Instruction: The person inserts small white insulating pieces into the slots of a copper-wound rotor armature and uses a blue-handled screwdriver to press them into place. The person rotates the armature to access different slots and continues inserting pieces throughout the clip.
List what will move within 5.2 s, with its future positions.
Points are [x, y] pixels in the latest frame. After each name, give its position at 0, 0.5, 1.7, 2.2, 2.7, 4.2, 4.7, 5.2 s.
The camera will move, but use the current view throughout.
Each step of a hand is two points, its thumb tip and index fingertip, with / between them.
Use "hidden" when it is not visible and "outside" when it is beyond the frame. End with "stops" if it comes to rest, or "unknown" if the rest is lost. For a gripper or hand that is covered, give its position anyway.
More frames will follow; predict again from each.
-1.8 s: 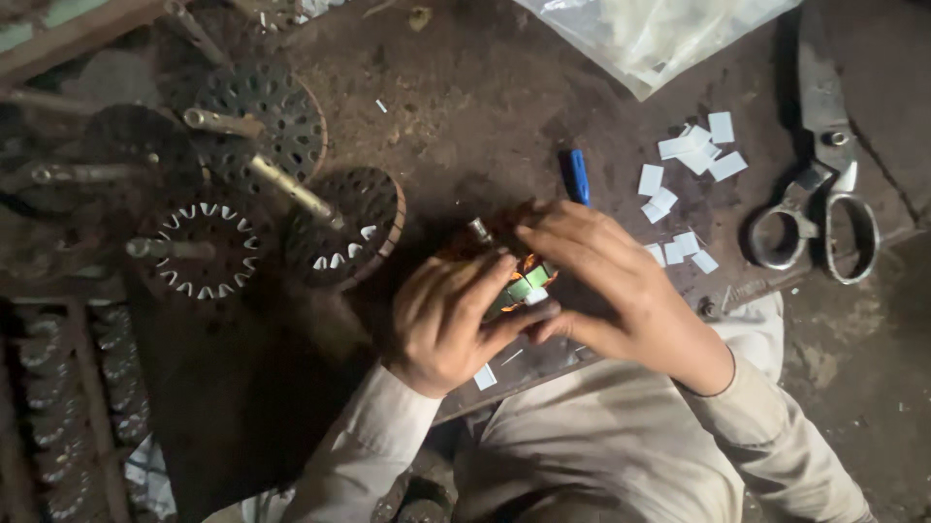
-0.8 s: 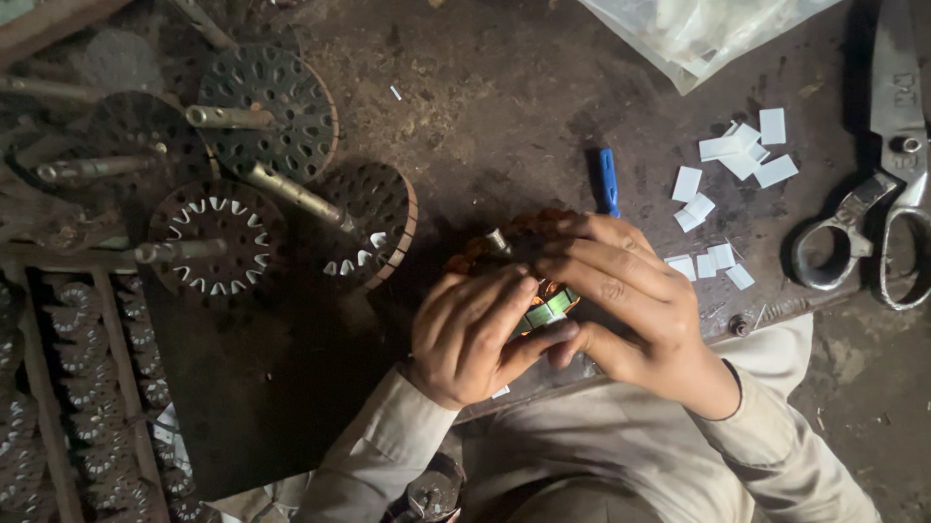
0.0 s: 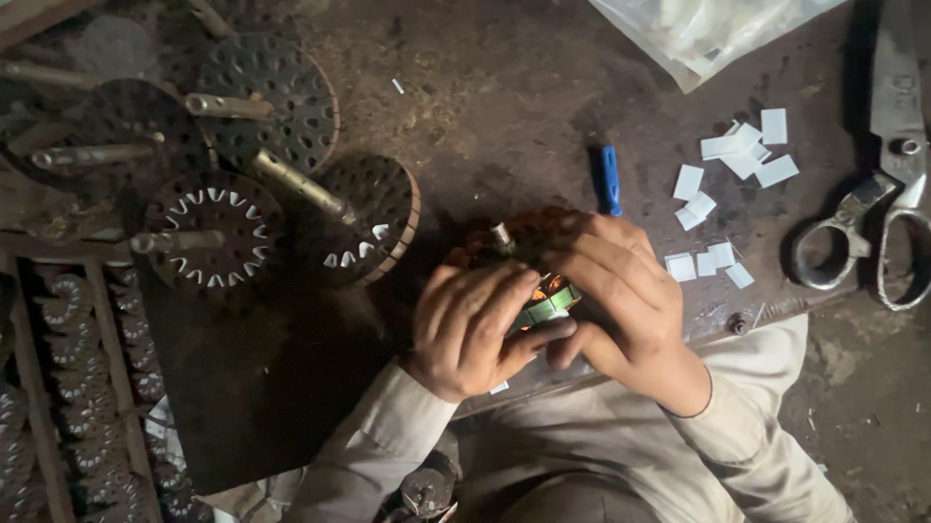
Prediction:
copper-wound armature with green rim: [524, 270] [529, 267] [525, 289] [523, 273] [525, 271] [527, 258] [514, 272] [519, 273]
blue-handled screwdriver: [612, 192] [612, 192] [612, 192] [612, 192] [612, 192] [841, 218] [658, 329] [606, 294]
left hand: [566, 330]/[526, 276] [545, 312]/[532, 270] [527, 320]/[525, 278] [534, 319]/[534, 274] [524, 311]/[521, 268] [549, 306]/[542, 308] [540, 321]/[492, 282] [545, 321]/[530, 276]
right hand: [545, 338]/[564, 253] [570, 325]/[614, 262] [576, 319]/[564, 319] [575, 316]/[561, 312] [571, 305]/[550, 297] [776, 231]/[809, 144] [605, 314]/[669, 246] [570, 273]/[593, 246]

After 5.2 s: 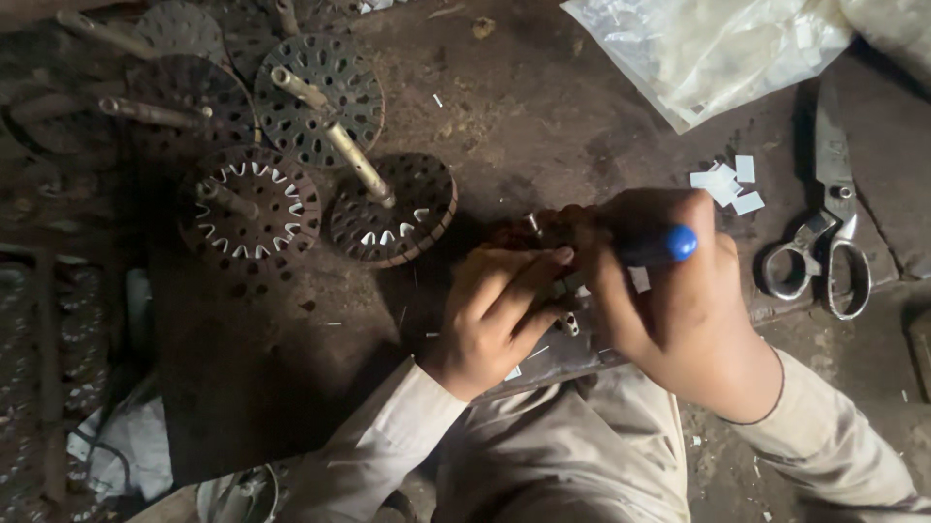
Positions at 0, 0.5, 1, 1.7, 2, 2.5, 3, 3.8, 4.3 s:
copper-wound armature with green rim: [547, 259] [551, 261] [551, 257] [557, 256] [565, 253] [568, 247] [564, 260] stops
blue-handled screwdriver: [647, 245] [686, 203] [778, 230] [734, 213] [723, 218] [728, 240] [758, 240] [765, 223] [739, 235]
small white insulating piece: [579, 289] [582, 291] [586, 292] [601, 291] hidden hidden hidden [621, 288] [613, 294]
left hand: [564, 306]/[561, 257] [572, 302]/[559, 257] [568, 309]/[555, 256] [587, 318]/[579, 258] [618, 306]/[615, 249] [624, 284]/[630, 243] [635, 314]/[617, 258] [598, 315]/[606, 257] [596, 315]/[589, 265]
right hand: [603, 247]/[631, 215] [634, 176]/[677, 146] [767, 222]/[798, 188] [714, 208]/[729, 196] [725, 219]/[718, 218] [743, 244]/[727, 240] [757, 249]/[757, 225] [739, 234]/[768, 211] [678, 260]/[692, 236]

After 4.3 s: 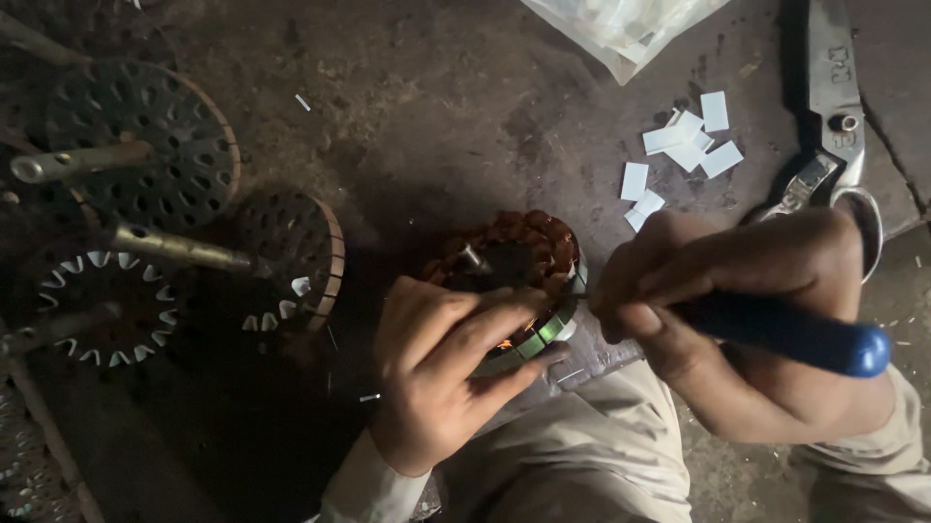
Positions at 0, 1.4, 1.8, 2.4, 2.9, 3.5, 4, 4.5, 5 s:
copper-wound armature with green rim: [503, 291] [505, 303] [502, 296] [503, 299] [503, 287] [496, 291] [485, 291] [486, 299] [481, 292]
blue-handled screwdriver: [727, 318] [661, 318] [611, 361] [637, 350] [637, 340] [587, 327] [582, 328] [611, 338] [602, 314]
small white insulating piece: [566, 331] [547, 343] [550, 333] hidden hidden hidden hidden hidden hidden
left hand: [549, 355]/[527, 304] [565, 348]/[511, 311] [562, 344]/[510, 303] [546, 349]/[502, 307] [552, 336]/[514, 296] [544, 329]/[493, 289] [547, 335]/[484, 297] [519, 349]/[489, 316] [503, 339]/[465, 324]
right hand: [641, 320]/[660, 283] [600, 339]/[577, 283] [539, 361]/[543, 270] [572, 380]/[540, 276] [556, 351]/[540, 259] [557, 333]/[526, 254] [531, 325]/[529, 262] [543, 334]/[521, 261] [533, 318]/[511, 260]

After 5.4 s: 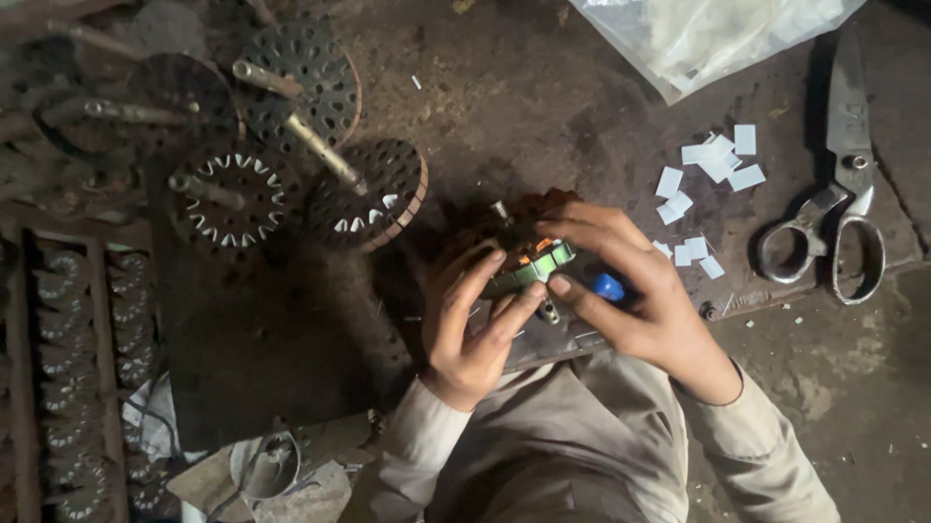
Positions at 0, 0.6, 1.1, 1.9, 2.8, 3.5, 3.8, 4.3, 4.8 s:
blue-handled screwdriver: [607, 286] [593, 269] [578, 286] [585, 285] [594, 307] [604, 320] [605, 312] [609, 300] [688, 284]
left hand: [527, 290]/[539, 285] [507, 287]/[511, 295] [523, 283]/[502, 239] [537, 282]/[499, 245] [525, 303]/[510, 252] [544, 325]/[514, 267] [551, 312]/[514, 265] [539, 303]/[523, 249] [558, 295]/[531, 234]
right hand: [558, 287]/[548, 230] [541, 283]/[542, 224] [531, 305]/[543, 230] [535, 296]/[552, 237] [536, 332]/[558, 255] [554, 318]/[581, 272] [553, 315]/[580, 265] [549, 325]/[565, 247] [656, 260]/[633, 220]

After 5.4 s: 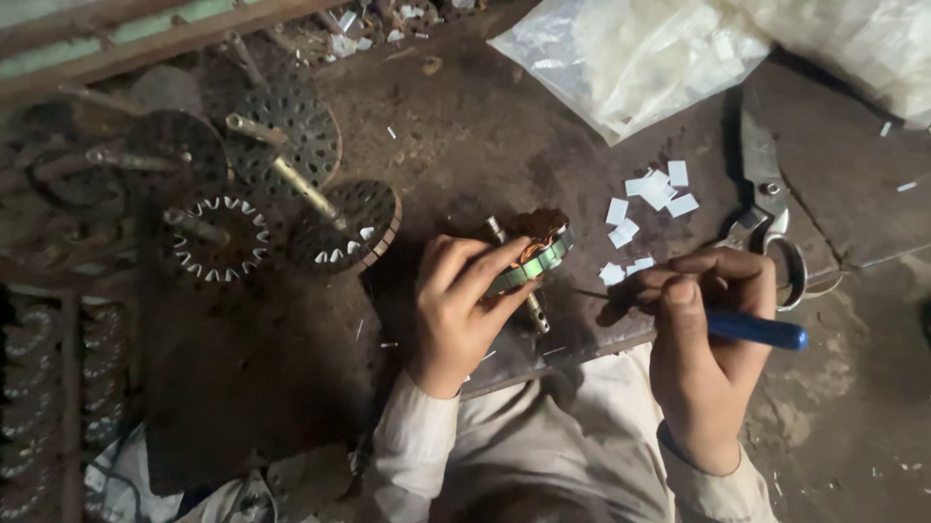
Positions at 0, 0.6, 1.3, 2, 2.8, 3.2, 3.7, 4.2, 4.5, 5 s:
blue-handled screwdriver: [706, 321] [681, 304] [649, 356] [647, 359] [624, 332] [632, 362] [675, 276] [603, 228] stops
left hand: [531, 280]/[521, 239] [537, 300]/[517, 251] [534, 303]/[517, 254] [536, 291]/[520, 250] [531, 296]/[525, 248] [526, 298]/[514, 261] [544, 295]/[518, 252] [536, 286]/[517, 244] [535, 284]/[519, 244] [519, 287]/[503, 256]
right hand: [682, 287]/[693, 280] [639, 275]/[686, 255] [620, 316]/[640, 301] [619, 310]/[621, 309] [596, 309]/[600, 288] [600, 330]/[596, 327] [613, 261]/[635, 235] [635, 299]/[647, 259] [646, 295]/[658, 268] [632, 278]/[642, 270]

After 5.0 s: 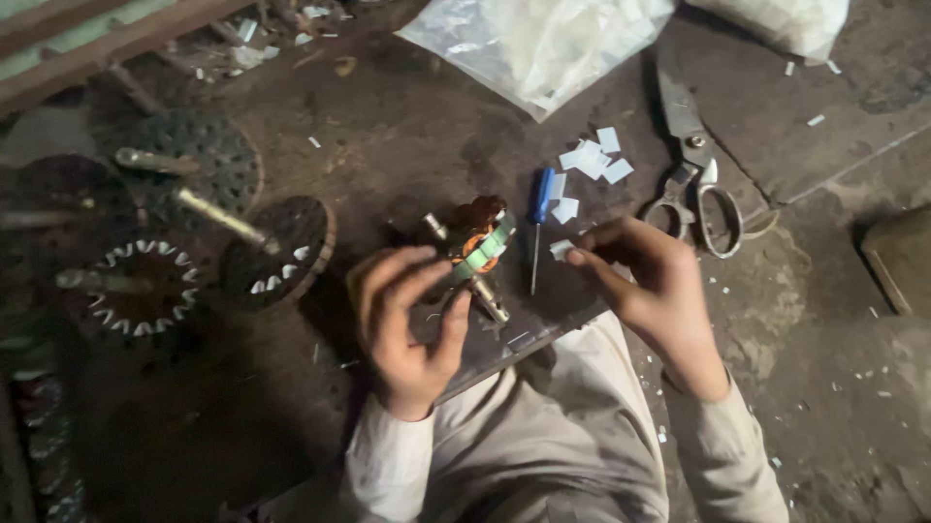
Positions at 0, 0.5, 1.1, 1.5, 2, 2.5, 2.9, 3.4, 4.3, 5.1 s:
copper-wound armature with green rim: [461, 251] [446, 250] [446, 250] [446, 250] [446, 250] [446, 250] [446, 250] [446, 250] [442, 263] [448, 263]
small white insulating piece: [563, 251] [495, 343] [497, 356] [498, 335] [505, 321] [506, 337] [503, 331] [500, 324] [484, 286] [476, 280]
left hand: [462, 292]/[438, 264] [489, 351]/[481, 341] [498, 363]/[491, 350] [495, 340]/[487, 332] [498, 333]/[490, 298] [502, 345]/[498, 329] [487, 338]/[478, 330] [473, 334]/[450, 317] [465, 294]/[439, 258] [462, 294]/[445, 252]
right hand: [576, 261]/[584, 251] [513, 348]/[513, 337] [516, 353]/[517, 341] [511, 351]/[515, 337] [522, 340]/[531, 306] [530, 342]/[521, 325] [511, 353]/[507, 336] [520, 328]/[518, 313] [516, 313]/[518, 295] [492, 307]/[479, 284]

